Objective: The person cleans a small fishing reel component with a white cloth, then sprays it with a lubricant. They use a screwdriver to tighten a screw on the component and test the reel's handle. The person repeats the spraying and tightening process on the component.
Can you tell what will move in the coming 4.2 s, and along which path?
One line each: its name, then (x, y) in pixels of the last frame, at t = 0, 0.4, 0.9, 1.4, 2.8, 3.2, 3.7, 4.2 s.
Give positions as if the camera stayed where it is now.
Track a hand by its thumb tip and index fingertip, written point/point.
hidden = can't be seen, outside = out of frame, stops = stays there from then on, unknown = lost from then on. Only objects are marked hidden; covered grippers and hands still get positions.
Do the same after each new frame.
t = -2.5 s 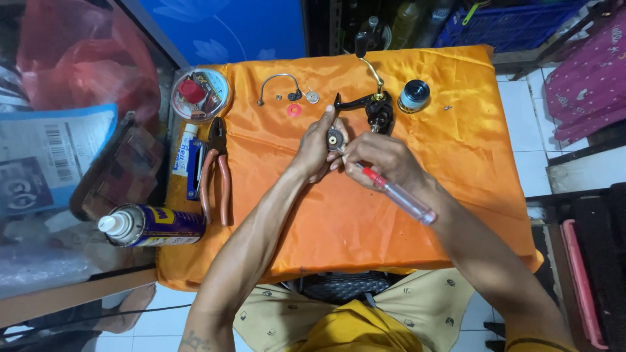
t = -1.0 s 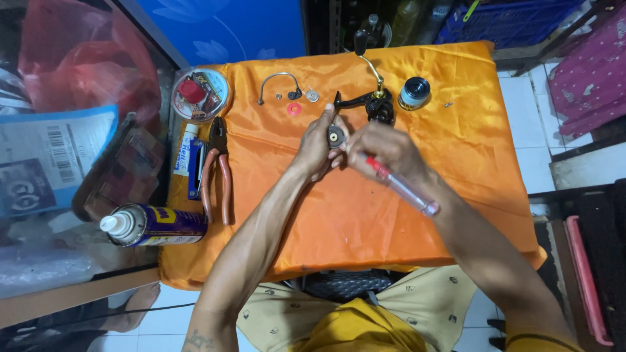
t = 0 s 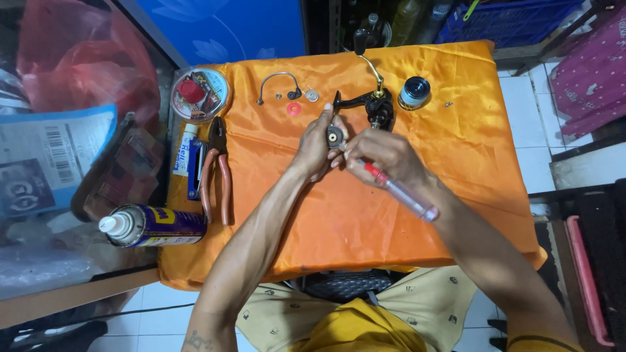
left hand: (330, 105)/(350, 135) (330, 104)/(350, 136) (330, 106)/(350, 137) (330, 103)/(351, 136) (331, 104)/(350, 136) (332, 104)/(351, 136) (331, 105)/(349, 137) (338, 115)/(353, 135)

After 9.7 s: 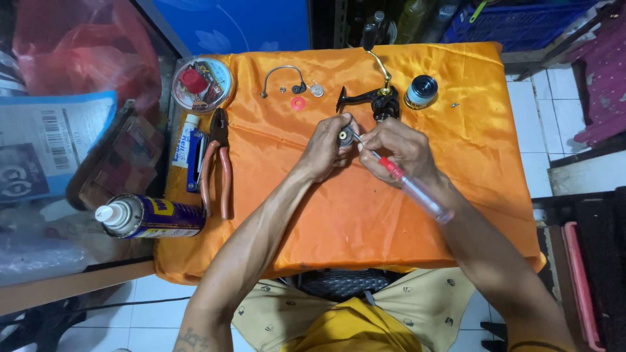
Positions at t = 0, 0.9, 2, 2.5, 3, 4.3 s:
screwdriver with clear and red handle: (401, 176) (398, 180) (397, 179) (406, 172) (413, 168) (413, 167)
right hand: (363, 150)/(368, 151) (355, 161)/(363, 159) (354, 156)/(363, 156) (358, 154)/(366, 151) (361, 150)/(371, 148) (363, 151)/(374, 147)

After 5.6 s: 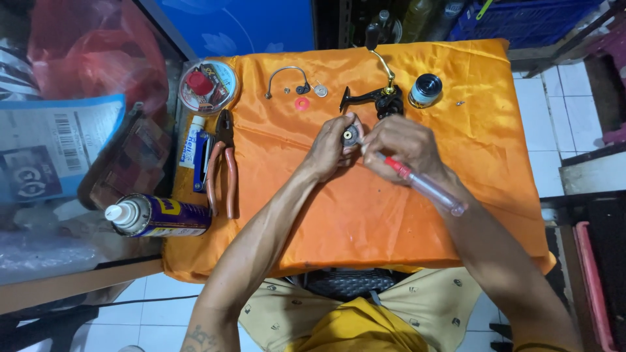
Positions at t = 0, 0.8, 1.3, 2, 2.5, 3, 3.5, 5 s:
round grey reel component with brass center: (349, 135) (349, 135) (349, 134) (349, 136) (350, 132) (347, 127) (342, 136) (335, 112)
screwdriver with clear and red handle: (410, 176) (405, 184) (404, 180) (407, 179) (411, 173) (400, 177) (400, 182) (396, 117)
left hand: (355, 114)/(365, 138) (355, 113)/(366, 138) (354, 112)/(367, 136) (357, 114)/(367, 141) (348, 114)/(371, 128) (338, 101)/(372, 119) (345, 111)/(361, 138) (327, 96)/(352, 101)
right hand: (363, 152)/(374, 156) (361, 157)/(369, 160) (364, 150)/(371, 155) (362, 154)/(371, 154) (365, 146)/(375, 147) (359, 148)/(367, 148) (355, 157)/(363, 156) (375, 130)/(381, 116)

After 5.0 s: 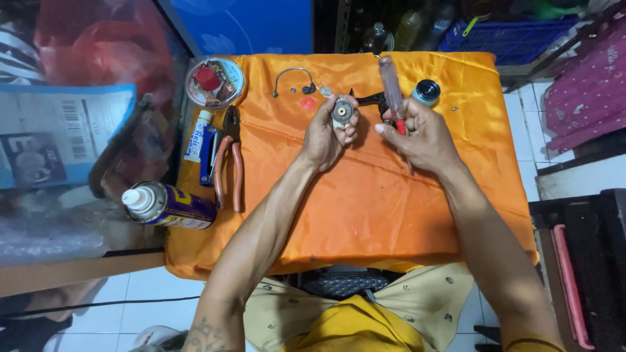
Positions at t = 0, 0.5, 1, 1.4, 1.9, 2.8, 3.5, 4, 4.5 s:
round grey reel component with brass center: (341, 111) (335, 111) (336, 117) (340, 115) (349, 117) (300, 107) (369, 118) (378, 131) (379, 131)
screwdriver with clear and red handle: (399, 117) (380, 159) stops
blue and yellow lubricant spray can: (173, 206) (173, 206) (173, 206) (201, 161) (395, 130) (432, 130) (483, 178) (423, 151) (423, 152)
left hand: (334, 96)/(357, 101) (326, 92)/(350, 101) (331, 100)/(348, 111) (335, 100)/(353, 109) (341, 102)/(358, 111) (293, 92)/(310, 103) (364, 102)/(386, 110) (374, 118)/(387, 124) (375, 116)/(386, 123)
right hand: (380, 128)/(386, 115) (371, 172)/(380, 154) (143, 256)/(119, 178) (167, 180)/(140, 140) (374, 142)/(353, 103) (412, 140)/(394, 94) (460, 178)/(456, 135) (403, 156)/(388, 109) (401, 161)/(386, 116)

